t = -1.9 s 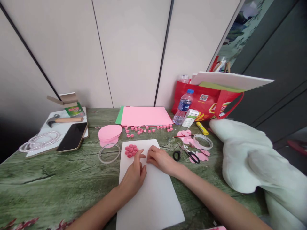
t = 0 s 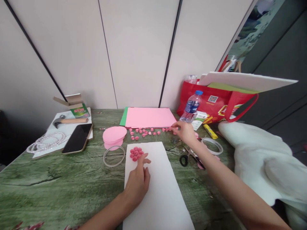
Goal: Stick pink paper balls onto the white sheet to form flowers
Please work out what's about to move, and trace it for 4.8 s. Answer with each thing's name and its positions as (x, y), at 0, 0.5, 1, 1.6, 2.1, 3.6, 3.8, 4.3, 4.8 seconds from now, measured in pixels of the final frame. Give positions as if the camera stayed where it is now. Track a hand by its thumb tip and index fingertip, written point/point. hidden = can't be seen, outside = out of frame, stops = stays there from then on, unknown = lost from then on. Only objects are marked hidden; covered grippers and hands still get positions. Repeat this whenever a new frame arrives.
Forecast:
pink paper ball: (171, 129) (156, 163) (168, 149) (167, 136) stops
pink paper ball: hidden hidden hidden hidden hidden (180, 129) (179, 128) (174, 127) (156, 163)
right hand: (172, 129)/(171, 129) (158, 163)/(156, 164) (171, 147)/(169, 148) (169, 135)/(168, 134) (177, 133)/(175, 131) (182, 131)/(179, 130) (179, 128)/(178, 129) (172, 127)/(172, 128) (159, 165)/(156, 164)

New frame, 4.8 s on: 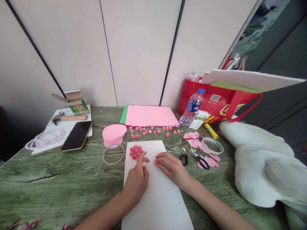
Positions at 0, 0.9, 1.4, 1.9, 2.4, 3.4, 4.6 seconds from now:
black-handled scissors: (193, 157) (193, 157) (193, 157) (193, 157) (188, 165) (198, 141) (195, 134)
thin white tape roll: (114, 154) (114, 154) (114, 154) (114, 154) (115, 154) (122, 139) (120, 136)
left hand: (143, 168)/(145, 152) (145, 170)/(153, 167) (146, 175)/(155, 173) (146, 174)/(155, 170) (117, 164)/(122, 160) (117, 136)/(125, 147) (122, 141)/(127, 139)
right hand: (159, 164)/(155, 163) (157, 166)/(152, 164) (161, 166)/(154, 164) (161, 165)/(152, 163) (184, 150)/(180, 149) (200, 140)/(194, 135) (202, 134)/(193, 133)

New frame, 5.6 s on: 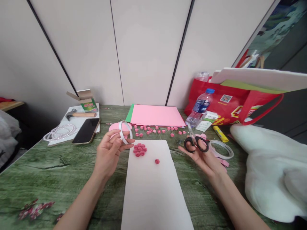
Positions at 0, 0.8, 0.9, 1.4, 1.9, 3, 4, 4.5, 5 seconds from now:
black-handled scissors: (195, 141) (152, 175) (151, 172) (153, 171) (157, 170) (159, 167) (159, 170) (155, 173) (165, 171)
thin white tape roll: (126, 133) (140, 139) (140, 139) (141, 139) (141, 138) (143, 140) (141, 141) stops
left hand: (123, 138)/(121, 133) (137, 160)/(138, 144) (137, 161)/(138, 144) (139, 161)/(138, 146) (143, 160)/(143, 153) (142, 161)/(142, 160) (136, 148)/(132, 134) (141, 152)/(132, 132) (144, 156)/(131, 129)
right hand: (201, 141)/(194, 142) (148, 188)/(143, 179) (147, 187)/(143, 179) (149, 188)/(147, 180) (153, 198)/(149, 170) (158, 173)/(152, 180) (151, 194)/(151, 174) (155, 199)/(151, 171) (166, 198)/(157, 180)

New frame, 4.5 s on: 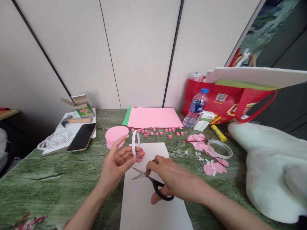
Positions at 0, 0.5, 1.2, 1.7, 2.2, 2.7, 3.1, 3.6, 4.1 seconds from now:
black-handled scissors: (152, 180) (161, 177) (158, 178) (158, 177) (161, 175) (167, 173) (169, 166) (167, 178) (165, 178)
thin white tape roll: (136, 146) (138, 147) (143, 151) (145, 153) (136, 143) (130, 145) (133, 146) (132, 151) (139, 154)
left hand: (137, 157)/(128, 136) (139, 162)/(125, 134) (143, 170)/(130, 136) (143, 171)/(130, 135) (140, 164)/(123, 133) (128, 148)/(114, 132) (139, 162)/(116, 131) (144, 171)/(120, 133) (149, 176)/(126, 136)
right hand: (153, 207)/(148, 176) (163, 206)/(154, 186) (160, 198)/(154, 190) (158, 195)/(157, 187) (159, 202)/(152, 175) (169, 210)/(158, 180) (170, 195)/(161, 174) (175, 212)/(161, 188) (166, 202)/(158, 189)

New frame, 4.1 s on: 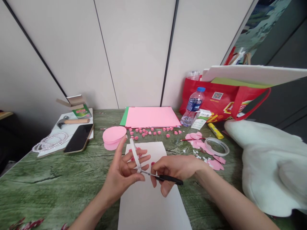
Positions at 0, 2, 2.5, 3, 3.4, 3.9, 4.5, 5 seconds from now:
black-handled scissors: (161, 178) (176, 145) stops
thin white tape roll: (135, 155) (126, 146) (129, 147) (126, 142) (109, 149) (104, 156) stops
small white tape piece: (140, 171) (114, 188) (108, 201) hidden hidden hidden hidden hidden
left hand: (145, 176)/(123, 136) (117, 166)/(115, 132) (118, 180)/(117, 135) (142, 199)/(139, 143) (126, 167)/(126, 147) (129, 166)/(123, 141) (146, 173)/(141, 146) (146, 174)/(141, 148)
right hand: (163, 202)/(155, 188) (144, 155)/(143, 158) (112, 196)/(115, 203) (154, 158)/(157, 159) (152, 156)/(157, 161) (152, 159)/(154, 165) (151, 159)/(152, 164) (150, 159)/(150, 163)

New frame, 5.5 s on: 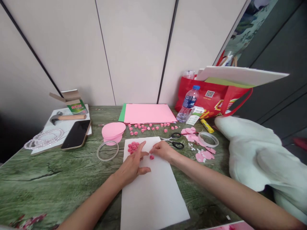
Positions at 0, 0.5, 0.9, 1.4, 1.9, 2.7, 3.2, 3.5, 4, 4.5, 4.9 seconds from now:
left hand: (151, 168)/(144, 141) (151, 170)/(148, 141) (149, 166)/(146, 139) (153, 170)/(141, 138) (155, 168)/(146, 144) (149, 170)/(144, 146) (150, 170)/(146, 148) (150, 168)/(141, 142) (149, 168)/(144, 145) (148, 168)/(143, 144) (151, 168)/(141, 142)
right hand: (152, 153)/(152, 157) (153, 153)/(155, 158) (154, 145)/(155, 149) (160, 167)/(155, 172) (160, 161)/(163, 165) (155, 151)/(153, 153) (153, 152)/(150, 154) (152, 152)/(149, 154) (152, 151)/(148, 154) (153, 151)/(153, 154) (153, 152)/(152, 155)

